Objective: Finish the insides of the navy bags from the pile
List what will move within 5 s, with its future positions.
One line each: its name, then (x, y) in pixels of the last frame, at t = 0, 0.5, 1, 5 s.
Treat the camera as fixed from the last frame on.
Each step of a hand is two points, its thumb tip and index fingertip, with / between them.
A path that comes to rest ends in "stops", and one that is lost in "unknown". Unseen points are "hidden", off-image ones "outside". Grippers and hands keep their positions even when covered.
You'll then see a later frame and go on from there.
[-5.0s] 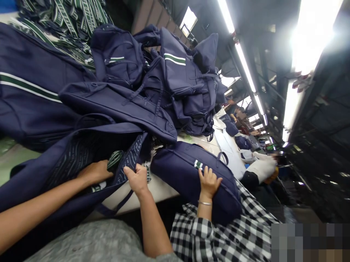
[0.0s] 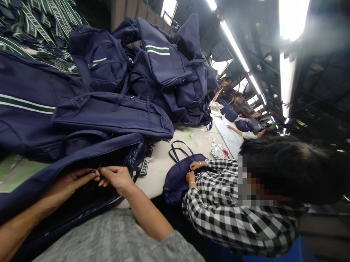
thin tag string: (99, 170) (93, 196) (93, 186) hidden
right hand: (100, 171)/(98, 171) (92, 182)/(93, 183) (95, 180)/(97, 179) unknown

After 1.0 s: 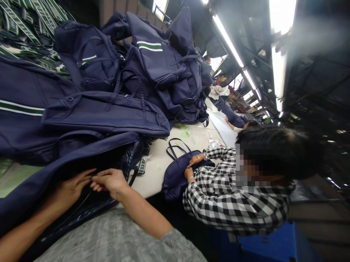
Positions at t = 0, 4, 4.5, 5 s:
open navy bag with patterned lining: (71, 183) (70, 190) (65, 193) (68, 191)
left hand: (90, 179)/(94, 170) (80, 169)/(82, 172) (84, 181)/(82, 184) (84, 179)/(84, 179)

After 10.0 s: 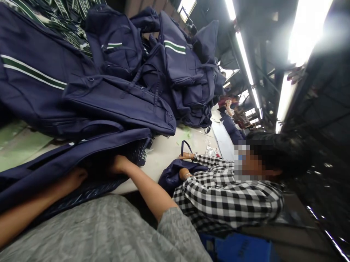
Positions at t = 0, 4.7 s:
right hand: (106, 173)/(110, 168) (88, 183)/(75, 183)

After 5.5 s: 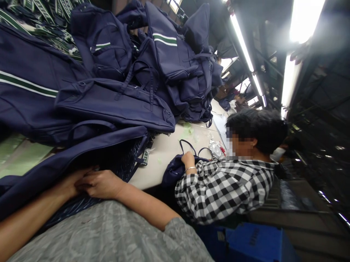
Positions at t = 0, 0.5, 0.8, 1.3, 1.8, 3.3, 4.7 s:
open navy bag with patterned lining: (77, 169) (81, 172) (83, 168) (87, 166) stops
thin tag string: hidden (106, 162) (108, 166) (104, 164) (103, 169) (107, 168) (106, 172)
left hand: (96, 169)/(95, 168) (106, 164)/(106, 162) (104, 174)/(106, 171) (107, 169)/(103, 166) (105, 165)/(101, 165) (107, 172)/(104, 169) (107, 174)/(105, 173)
right hand: (80, 187)/(69, 190) (107, 161)/(106, 161) (108, 165)/(105, 164) (103, 166)/(104, 161) (106, 164)/(107, 164) (104, 170)/(106, 172) (105, 175)/(106, 174)

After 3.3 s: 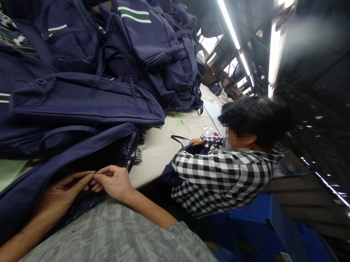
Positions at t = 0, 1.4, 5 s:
thin tag string: (94, 173) (94, 177) (105, 165)
left hand: (94, 177)/(91, 174) (94, 179)/(93, 178) (76, 178)/(79, 174)
right hand: (91, 176)/(94, 177) (94, 181)/(94, 179) (110, 167)/(108, 165)

